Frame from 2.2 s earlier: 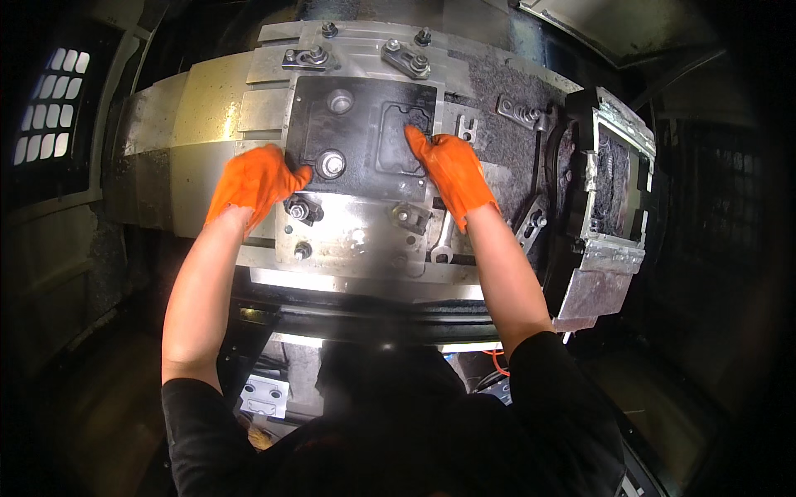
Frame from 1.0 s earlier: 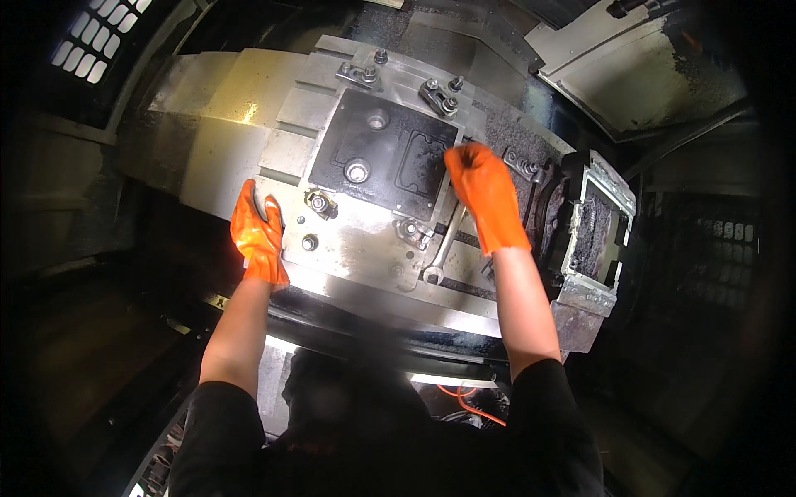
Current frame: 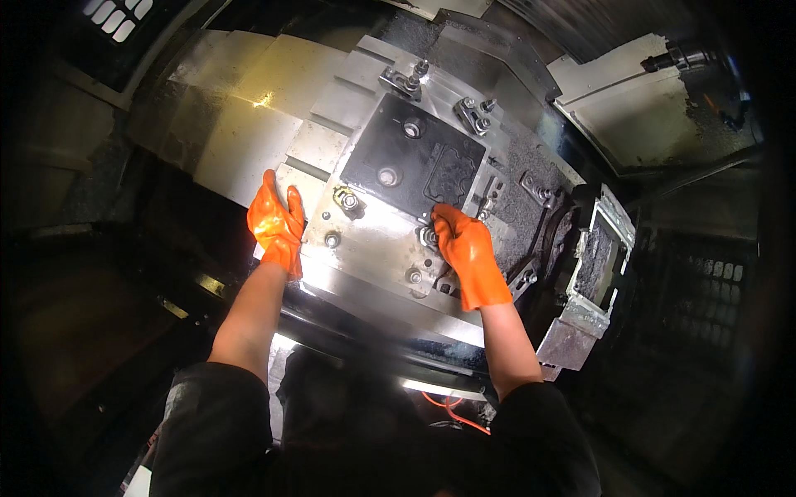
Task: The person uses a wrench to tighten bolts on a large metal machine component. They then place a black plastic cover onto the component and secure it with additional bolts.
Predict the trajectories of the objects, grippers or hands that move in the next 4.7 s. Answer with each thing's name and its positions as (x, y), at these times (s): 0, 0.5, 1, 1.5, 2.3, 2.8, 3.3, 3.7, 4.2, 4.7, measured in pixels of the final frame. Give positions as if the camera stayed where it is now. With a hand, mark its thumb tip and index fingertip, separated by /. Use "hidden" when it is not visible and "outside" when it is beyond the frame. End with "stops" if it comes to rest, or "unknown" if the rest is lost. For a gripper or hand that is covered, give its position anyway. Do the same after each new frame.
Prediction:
right hand: (443, 220)/(440, 210) (356, 177)/(358, 173) (473, 131)/(474, 127) (452, 216)/(449, 204) (444, 217)/(438, 205) (472, 160)/(466, 146) (453, 131)/(451, 124) (368, 149)/(367, 141) (462, 189)/(458, 182) (397, 118)/(396, 116)

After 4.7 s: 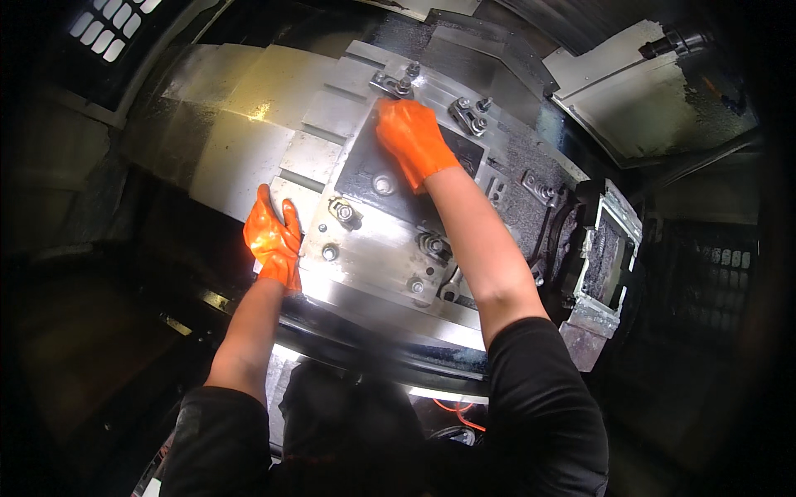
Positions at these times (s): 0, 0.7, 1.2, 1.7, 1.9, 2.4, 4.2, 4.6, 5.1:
right hand: (385, 121)/(384, 119) (464, 158)/(458, 151) (448, 166)/(454, 167) (464, 130)/(480, 122) (458, 125)/(471, 117) (460, 117)/(478, 130) (460, 116)/(472, 127) (462, 117)/(474, 129) (462, 112)/(483, 121)

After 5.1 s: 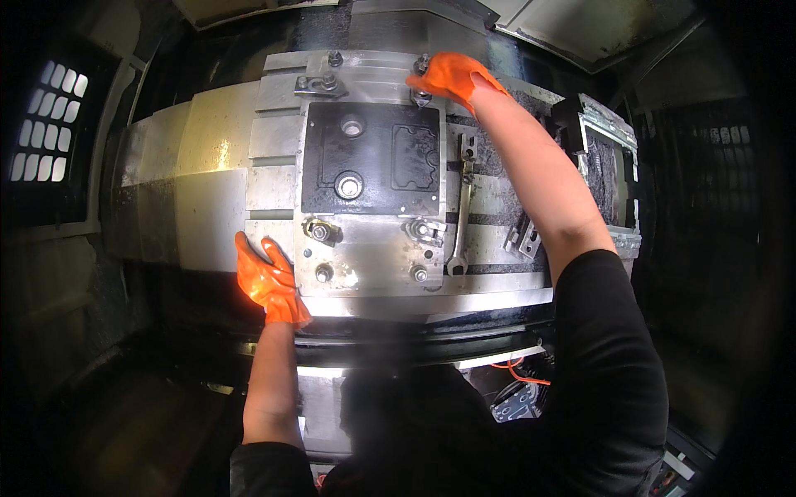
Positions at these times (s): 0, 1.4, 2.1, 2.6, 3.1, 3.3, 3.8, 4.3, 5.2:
steel strap clamp with nut: (423, 91) hidden hidden hidden (429, 76) stops
steel strap clamp with nut: (318, 86) (314, 81) (327, 75) (337, 84) stops
right hand: (408, 79)/(435, 79) (321, 78)/(355, 76) (334, 89)/(352, 81) (331, 79)/(356, 82) stops

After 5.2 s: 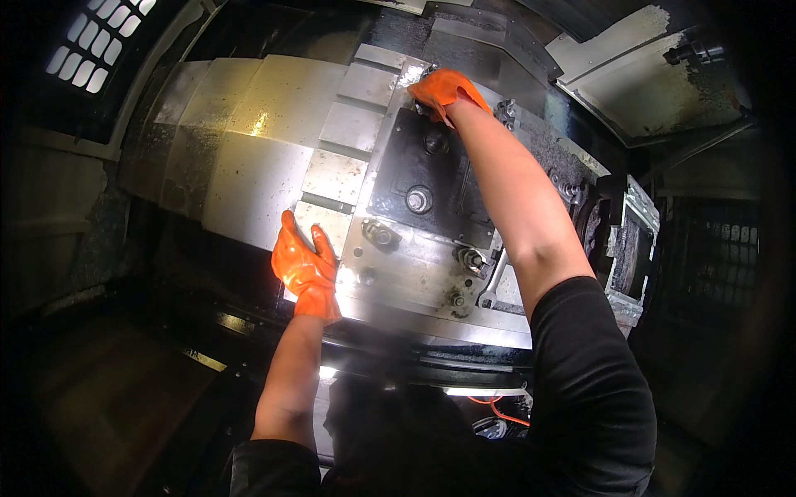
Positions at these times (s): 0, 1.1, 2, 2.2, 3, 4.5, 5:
left hand: (316, 226)/(289, 212) (314, 227)/(286, 213) (347, 235)/(326, 217) (385, 259)/(358, 234) (389, 251)/(367, 233) (395, 246)/(370, 228) (394, 250)/(372, 227)
right hand: (412, 85)/(428, 96) (411, 89)/(429, 91) (401, 231)/(397, 236) (401, 228)/(391, 250) (397, 235)/(395, 248) (400, 233)/(398, 246) (401, 233)/(403, 252)

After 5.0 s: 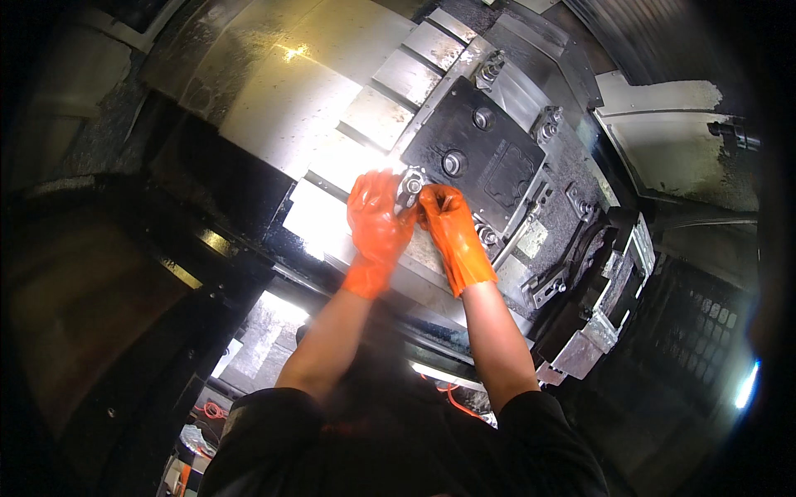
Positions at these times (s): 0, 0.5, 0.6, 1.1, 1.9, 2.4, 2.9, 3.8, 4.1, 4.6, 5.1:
steel strap clamp with nut: (488, 237) hidden hidden hidden hidden (473, 229) (468, 230) (467, 233) (470, 234) (465, 233) (463, 233)
left hand: (413, 207)/(399, 177) (410, 198)/(402, 178) (406, 195)/(401, 178) (405, 197)/(395, 168) (417, 202)/(392, 170) (460, 241)/(452, 220) (467, 237)/(468, 233) (453, 239)/(463, 221) (462, 240)/(466, 220) (461, 239)/(459, 219) (457, 236)/(457, 220)
right hand: (424, 192)/(420, 212) (417, 199)/(436, 204) (411, 192)/(436, 190) (398, 186)/(425, 190) (398, 179)/(419, 187) (498, 231)/(494, 235) (475, 230)/(470, 235) (475, 237)/(468, 247) (474, 238)/(468, 242) stops

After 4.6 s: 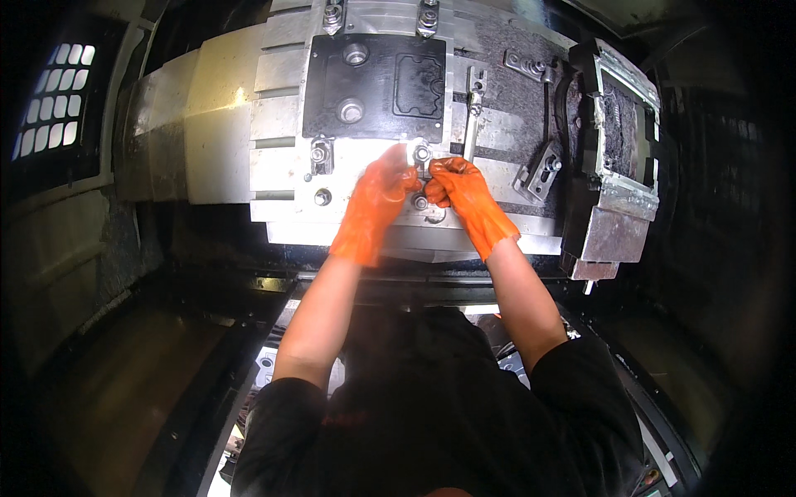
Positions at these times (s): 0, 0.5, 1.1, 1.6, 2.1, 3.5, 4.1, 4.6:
right hand: (431, 163)/(432, 171) (428, 163)/(427, 170) (429, 163)/(429, 173) (436, 162)/(437, 177) (431, 161)/(430, 170) (410, 164)/(436, 158) (429, 185)/(432, 160) (413, 156)/(430, 152)

